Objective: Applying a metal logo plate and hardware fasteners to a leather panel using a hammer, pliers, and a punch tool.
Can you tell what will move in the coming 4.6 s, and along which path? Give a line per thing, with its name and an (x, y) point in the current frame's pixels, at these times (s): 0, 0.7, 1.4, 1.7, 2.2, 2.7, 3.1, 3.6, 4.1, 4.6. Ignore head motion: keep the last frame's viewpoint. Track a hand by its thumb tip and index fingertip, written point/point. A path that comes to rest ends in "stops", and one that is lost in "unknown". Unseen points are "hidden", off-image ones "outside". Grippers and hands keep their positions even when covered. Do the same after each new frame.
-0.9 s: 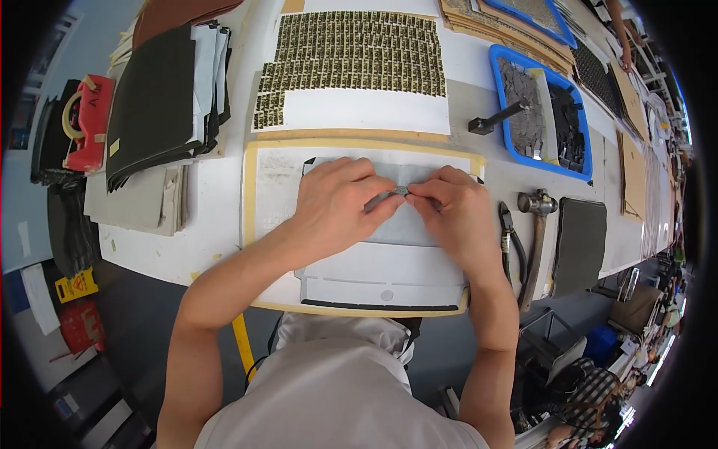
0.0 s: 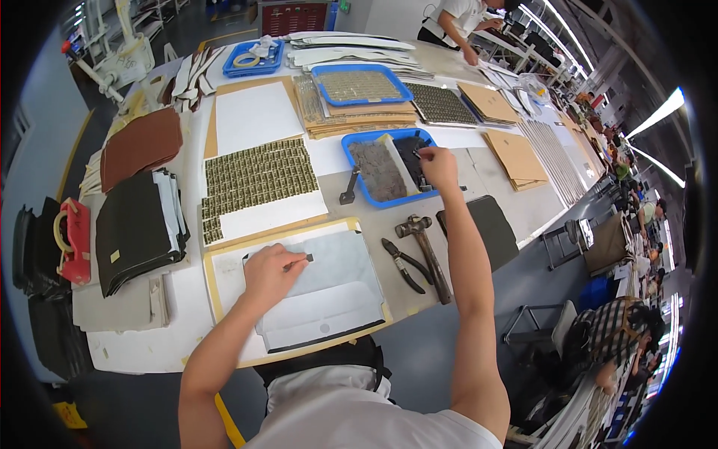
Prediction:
small black rectangular piece: hidden hidden (437, 148) (391, 183) (319, 245) (314, 260) (313, 259) (314, 259) (316, 257) hidden
dark metal punch tool: (351, 185) (351, 185) (351, 185) (351, 185) (351, 185) (351, 185) (351, 185) (351, 185) (351, 190) (310, 243)
right hand: (422, 166)/(420, 159) (427, 174)/(430, 167) (442, 151)/(440, 145) (394, 186)/(392, 174) (328, 251)/(325, 242) (321, 267)/(320, 254) (326, 263)/(322, 253) (340, 246)/(341, 238) (356, 201)/(356, 189) (320, 252)/(319, 242)

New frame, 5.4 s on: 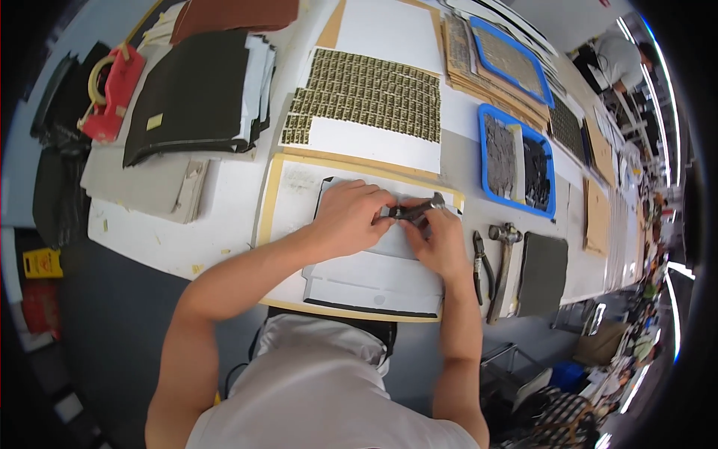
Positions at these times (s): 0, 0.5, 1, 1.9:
ball-peen hammer: (503, 263) (503, 263) (503, 263) (538, 220)
right hand: (407, 225)/(408, 207) (411, 223)/(408, 186) (475, 250)/(492, 220) (521, 281)/(520, 269)

